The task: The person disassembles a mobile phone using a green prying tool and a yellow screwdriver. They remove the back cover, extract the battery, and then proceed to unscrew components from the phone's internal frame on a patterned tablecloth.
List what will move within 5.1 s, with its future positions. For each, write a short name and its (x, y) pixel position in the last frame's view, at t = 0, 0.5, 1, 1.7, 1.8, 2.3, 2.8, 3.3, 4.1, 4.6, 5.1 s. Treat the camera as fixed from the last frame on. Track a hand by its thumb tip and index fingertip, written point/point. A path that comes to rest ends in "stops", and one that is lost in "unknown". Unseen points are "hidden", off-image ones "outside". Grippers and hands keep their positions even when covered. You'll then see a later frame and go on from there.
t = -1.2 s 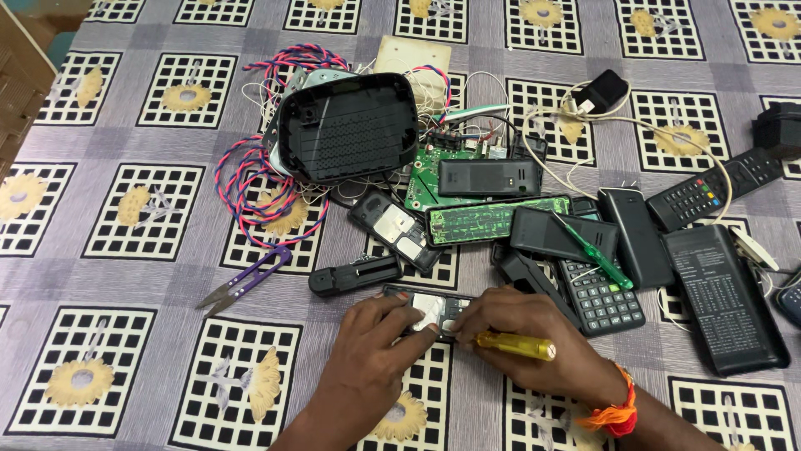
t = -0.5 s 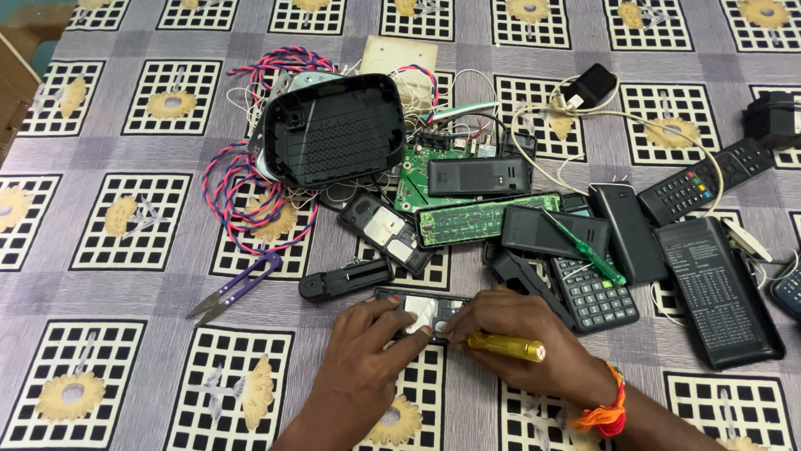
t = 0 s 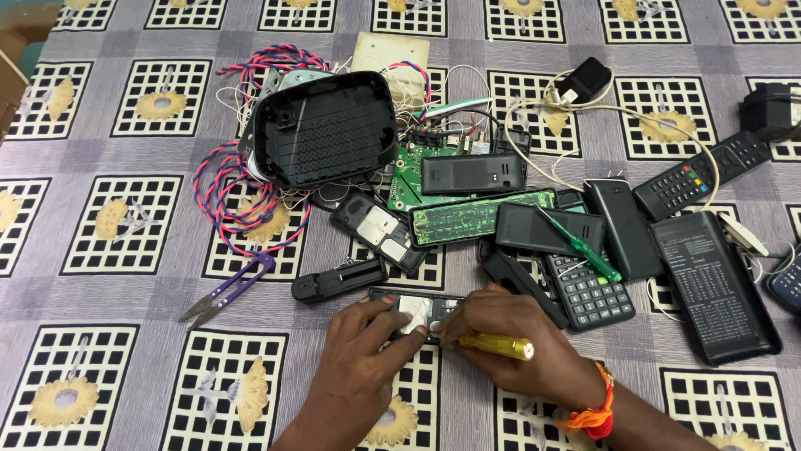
yellow screwdriver: (488, 343) (495, 316) (492, 334) (490, 342) (490, 343) (486, 341) (489, 347) (490, 349) (490, 341) (491, 343) (491, 354)
right hand: (455, 353)/(452, 343) (461, 328)/(456, 317) (460, 347)/(459, 335) (461, 353)/(452, 338) (460, 353)/(455, 341) (454, 352)/(452, 339) (458, 361)/(456, 347) (459, 362)/(457, 347) (459, 353)/(452, 338) (458, 357)/(454, 344) (459, 366)/(457, 353)

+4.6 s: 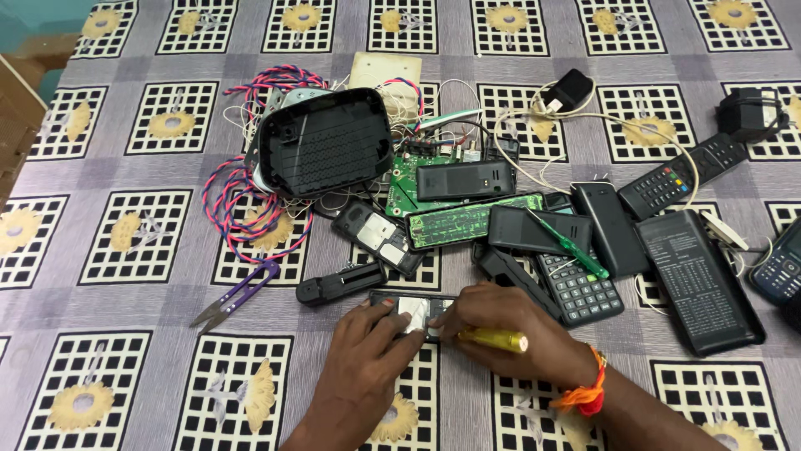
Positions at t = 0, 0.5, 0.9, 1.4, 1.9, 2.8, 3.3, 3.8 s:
yellow screwdriver: (486, 337) (486, 348) (487, 358) (496, 342) (483, 342) (460, 291) (459, 289) (453, 292)
left hand: (396, 353)/(417, 330) (390, 354)/(416, 331) (394, 351)/(415, 330) (392, 357)/(417, 332) (392, 358)/(417, 333) (385, 365)/(418, 335) (385, 365)/(418, 335) (392, 352)/(411, 329)
right hand: (455, 352)/(450, 339) (456, 361)/(453, 348) (448, 362)/(453, 352) (461, 352)/(459, 343) (452, 351)/(450, 339) (435, 325)/(442, 319) (435, 323)/(440, 317) (433, 321)/(434, 314)

